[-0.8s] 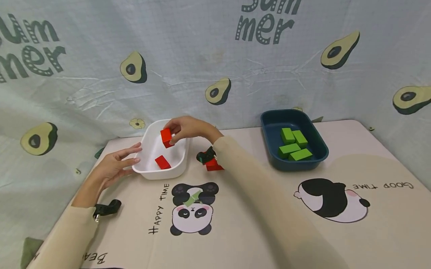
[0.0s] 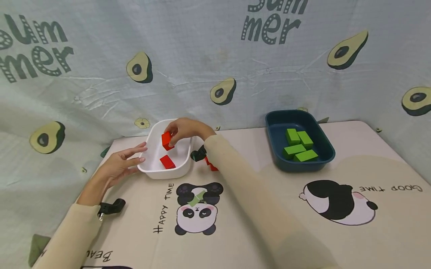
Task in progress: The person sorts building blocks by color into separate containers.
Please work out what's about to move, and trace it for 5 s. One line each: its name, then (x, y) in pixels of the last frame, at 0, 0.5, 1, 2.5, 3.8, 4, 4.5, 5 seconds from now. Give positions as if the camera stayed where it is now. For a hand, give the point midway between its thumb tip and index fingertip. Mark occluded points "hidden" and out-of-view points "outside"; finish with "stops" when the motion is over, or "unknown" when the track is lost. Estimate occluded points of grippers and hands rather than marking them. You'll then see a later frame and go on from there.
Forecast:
red block: (167, 140) (166, 144) (170, 149) stops
right hand: (165, 140) (164, 144) (164, 141) (221, 162) (215, 170) stops

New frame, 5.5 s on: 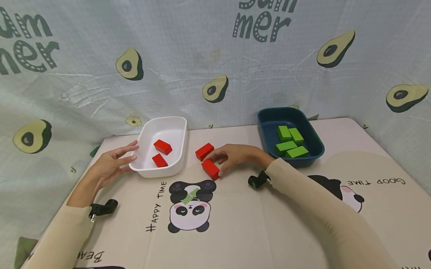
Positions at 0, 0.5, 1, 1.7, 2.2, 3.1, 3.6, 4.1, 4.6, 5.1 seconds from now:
red block: (211, 170) (210, 167) (210, 165) (208, 164) (206, 161) (198, 158) (195, 157) (189, 156) (182, 154) (174, 152)
right hand: (209, 168) (208, 166) (208, 164) (206, 162) (203, 160) (196, 157) (193, 156) (188, 155) (180, 154) (172, 152)

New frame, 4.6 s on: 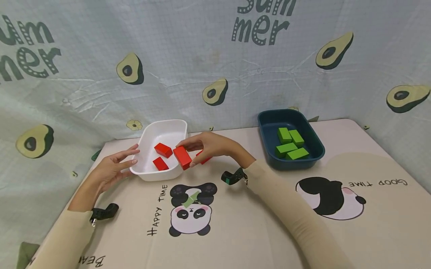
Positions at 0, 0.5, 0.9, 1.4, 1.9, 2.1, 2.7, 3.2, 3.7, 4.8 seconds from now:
red block: (182, 157) (174, 155) (171, 148) (167, 141) (164, 144) (164, 146) (165, 150) (166, 151) (168, 154) (169, 159)
right hand: (180, 157) (172, 155) (169, 148) (166, 142) (163, 145) (162, 146) (164, 149) (164, 151) (165, 153) (167, 159)

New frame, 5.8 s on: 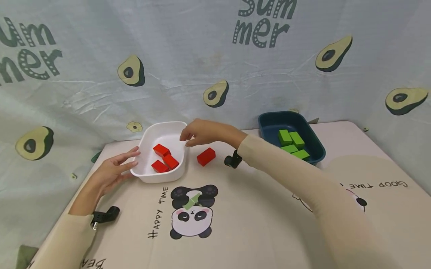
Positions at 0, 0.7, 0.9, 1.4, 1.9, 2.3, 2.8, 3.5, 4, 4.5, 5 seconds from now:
right hand: (181, 144) (203, 150) (206, 151) (204, 156) (201, 158) (205, 160) stops

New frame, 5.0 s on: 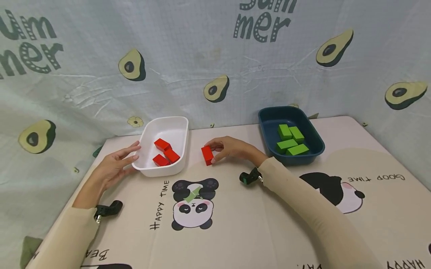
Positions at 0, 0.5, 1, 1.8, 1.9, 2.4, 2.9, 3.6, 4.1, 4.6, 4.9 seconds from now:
red block: (207, 155) (208, 150) (211, 147) (208, 148) (208, 148) (207, 146) (204, 148) (201, 147) (197, 146) (195, 146) (193, 145)
right hand: (206, 154) (205, 149) (209, 147) (206, 147) (206, 147) (205, 146) (202, 147) (199, 147) (195, 146) (193, 145) (191, 145)

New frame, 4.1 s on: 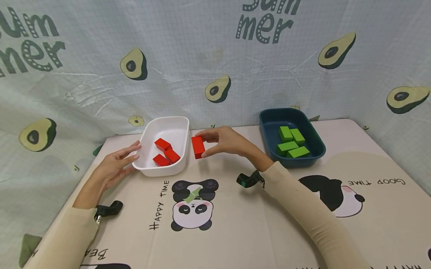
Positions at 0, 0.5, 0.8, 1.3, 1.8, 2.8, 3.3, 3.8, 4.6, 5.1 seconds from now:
red block: (198, 146) (195, 146) (194, 145) (191, 144) (191, 142) (184, 134) (180, 132) (176, 130) (168, 134) (168, 136)
right hand: (196, 147) (194, 146) (192, 145) (189, 144) (188, 143) (181, 134) (178, 132) (174, 131) (165, 134) (165, 136)

